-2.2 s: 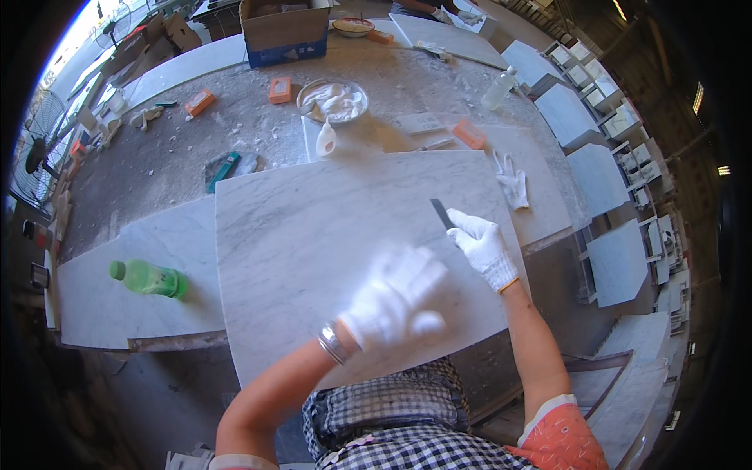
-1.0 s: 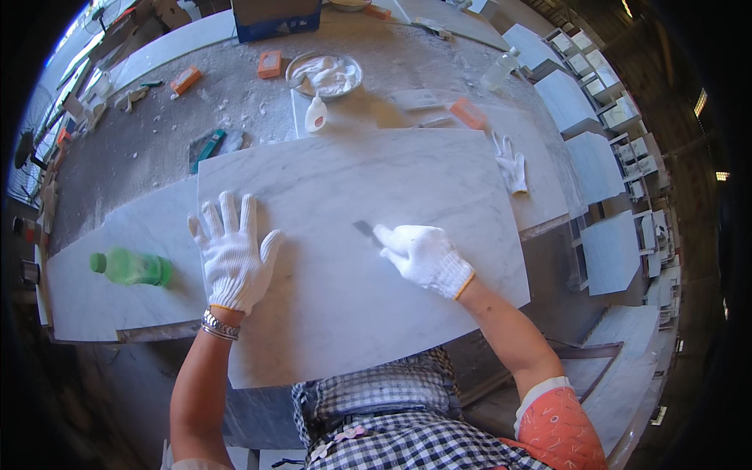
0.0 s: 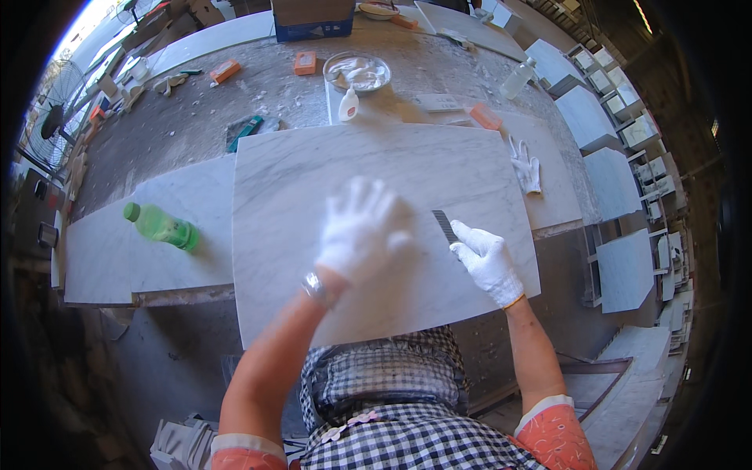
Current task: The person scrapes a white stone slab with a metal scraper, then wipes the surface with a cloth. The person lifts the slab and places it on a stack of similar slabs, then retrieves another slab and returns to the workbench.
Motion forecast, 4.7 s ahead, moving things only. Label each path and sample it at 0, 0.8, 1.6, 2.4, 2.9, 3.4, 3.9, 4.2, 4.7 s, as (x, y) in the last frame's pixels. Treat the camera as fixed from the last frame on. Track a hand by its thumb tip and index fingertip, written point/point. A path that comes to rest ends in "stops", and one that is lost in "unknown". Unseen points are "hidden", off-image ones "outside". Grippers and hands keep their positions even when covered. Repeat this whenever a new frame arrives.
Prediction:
flat metal scraper blade: (445, 227) (385, 277) (383, 297) (301, 338) (274, 340) (341, 322) (364, 254) (567, 200) (376, 299)
left hand: (403, 237)/(388, 194) (331, 269)/(380, 256) (305, 357)/(258, 312) (289, 346)/(246, 295) (285, 345)/(245, 294) (214, 328)/(196, 305) (213, 295)/(195, 264) (221, 285)/(215, 265) (246, 248)/(243, 211)
right hand: (453, 248)/(454, 227) (419, 295)/(409, 271) (416, 306)/(413, 283) (336, 346)/(325, 318) (319, 349)/(310, 321) (356, 344)/(354, 305) (357, 269)/(357, 260) (535, 208)/(536, 208) (385, 305)/(380, 297)

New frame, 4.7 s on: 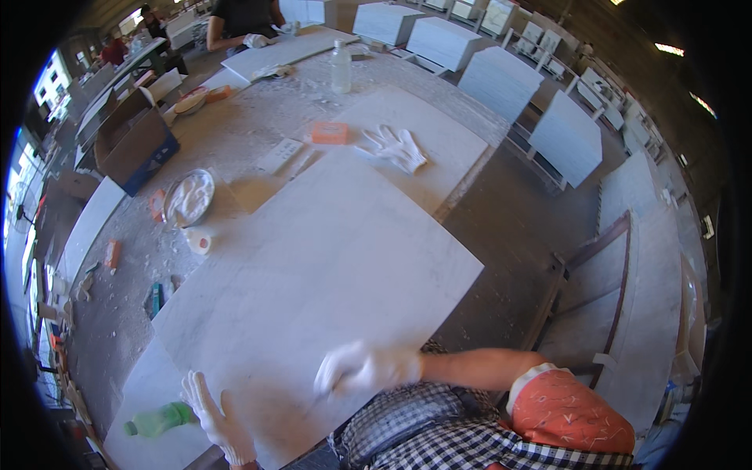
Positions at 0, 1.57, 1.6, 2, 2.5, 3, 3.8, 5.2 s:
flat metal scraper blade: (317, 398) (178, 209) stops
small scraper with white tip: hidden hidden hidden hidden (393, 158) (316, 232) (272, 264) (307, 284)
left hand: (220, 398)/(195, 375) (190, 319)/(162, 310) (189, 319)/(162, 310) (183, 320)/(160, 313) (197, 309)/(167, 301) (359, 345)/(334, 303) (206, 324)/(175, 320) (205, 326)/(173, 320)
right hand: (341, 383)/(332, 380) (312, 217)/(308, 190) (331, 196)/(329, 175) (370, 162)/(362, 147) (394, 155)/(387, 150) (333, 240)/(318, 230) (282, 275)/(275, 278) (319, 299)/(307, 296)

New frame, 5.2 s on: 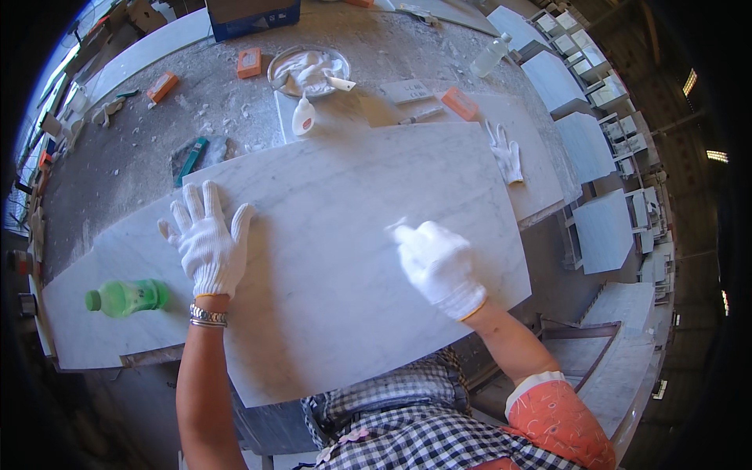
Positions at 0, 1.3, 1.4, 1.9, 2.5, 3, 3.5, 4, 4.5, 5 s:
small scraper with white tip: (397, 227) (378, 152) (402, 131) (379, 140) (361, 268) (336, 357) (418, 297) (485, 270) (460, 283) (445, 300)
left hand: (243, 210)/(205, 186) (242, 212)/(207, 189) (242, 212)/(208, 188) (227, 211)/(203, 189) (222, 207)/(197, 185) (218, 204)/(197, 183) (220, 211)/(198, 190) stops
right hand: (400, 247)/(391, 238) (378, 165)/(382, 168) (394, 138)/(396, 141) (385, 156)/(385, 157) (383, 284)/(379, 267) (358, 355)/(351, 339) (422, 305)/(423, 296) (481, 282)/(479, 277) (456, 299)/(458, 292) (456, 303)/(456, 295)

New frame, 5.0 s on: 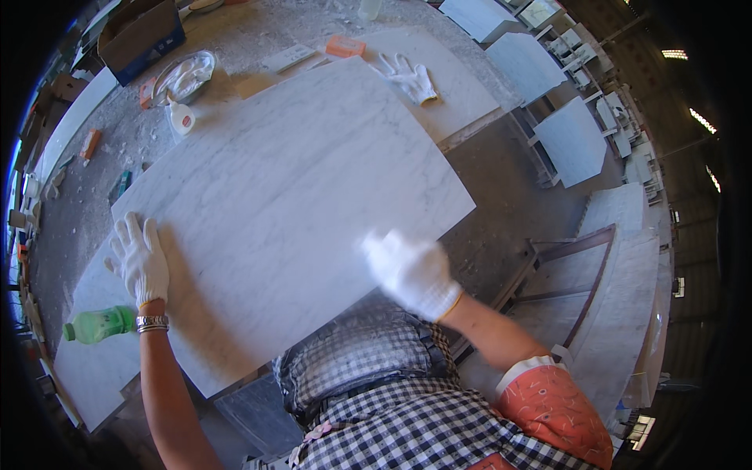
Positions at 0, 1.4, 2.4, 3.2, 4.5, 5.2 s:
small scraper with white tip: (368, 240) (385, 209) (255, 344) (286, 236) (341, 141) (237, 249)
left hand: (151, 227)/(131, 216) (378, 298)/(345, 253) (195, 359)/(190, 343) (195, 360)/(189, 346) (336, 219)/(316, 171) (156, 225)/(129, 212)
right hand: (381, 239)/(379, 231) (396, 232)/(384, 220) (265, 351)/(246, 350) (296, 254)/(280, 248) (343, 153)/(340, 142) (260, 251)/(252, 244)

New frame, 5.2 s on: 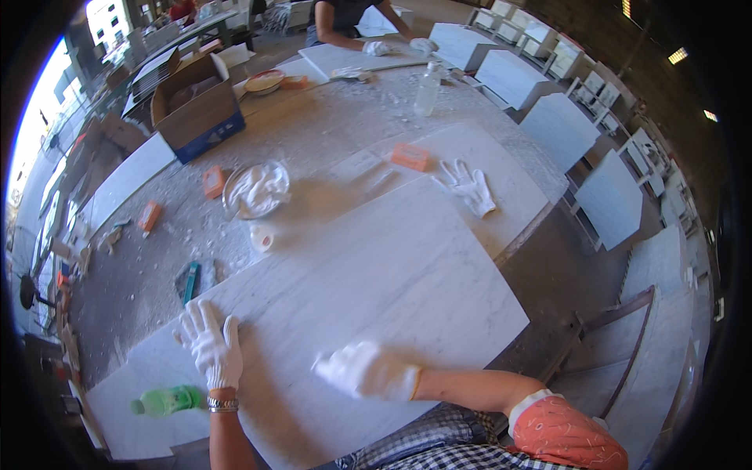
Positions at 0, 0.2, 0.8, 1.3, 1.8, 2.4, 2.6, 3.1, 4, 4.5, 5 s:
white marble slab: (364, 317) (364, 317) (364, 317) (364, 317) (364, 317) (364, 317) (364, 317) (364, 317) (364, 317) (346, 316) (343, 314)
small scraper with white tip: (320, 362) (346, 274) (441, 185) hidden hidden hidden hidden hidden hidden hidden hidden
left hand: (230, 321)/(200, 303) (228, 325)/(197, 305) (225, 328)/(196, 307) (226, 321)/(196, 304) (223, 318)/(197, 301) (233, 339)/(205, 321) (232, 338)/(202, 319) (253, 322)/(224, 300) (395, 411)/(368, 376) (258, 421)/(225, 410) (254, 413)/(220, 402)
right hand: (342, 365)/(334, 358) (363, 283)/(360, 282) (440, 212)/(443, 189) (337, 253)/(346, 215) (395, 265)/(408, 229) (438, 207)/(441, 195) (439, 223)/(447, 201) (326, 434)/(296, 393) (480, 280)/(495, 251) (473, 286)/(490, 256) (467, 280)/(489, 250)

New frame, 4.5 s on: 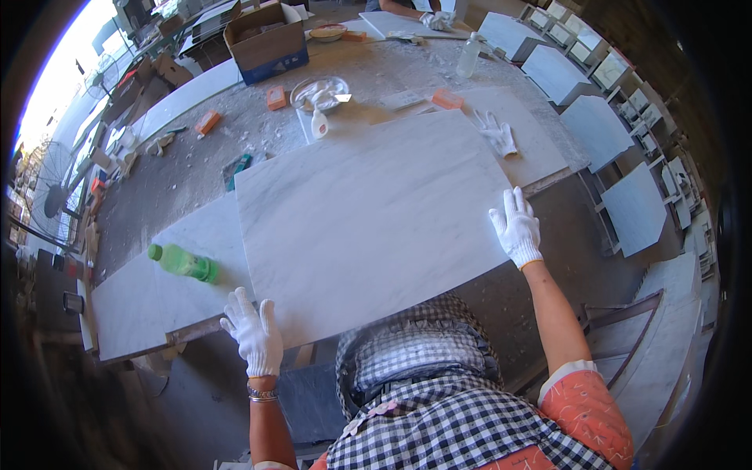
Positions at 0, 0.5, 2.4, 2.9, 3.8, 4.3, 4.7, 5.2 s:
white marble slab: (374, 223) (370, 222) (369, 237) (375, 252) (450, 221) (542, 276) (572, 256) (597, 220)
left hand: (268, 303)/(238, 291) (267, 293)/(236, 282) (268, 356)/(289, 338) (282, 341)/(288, 328) (419, 154)/(423, 164) (501, 155)/(501, 165) (539, 151)/(538, 160) (569, 139)/(568, 147)
right hand: (492, 214)/(509, 193) (487, 205)/(508, 187) (488, 225)/(489, 219) (475, 155)/(475, 158) (555, 151)/(546, 170) (637, 266)/(629, 267) (653, 288)/(647, 285) (664, 288)/(659, 281)

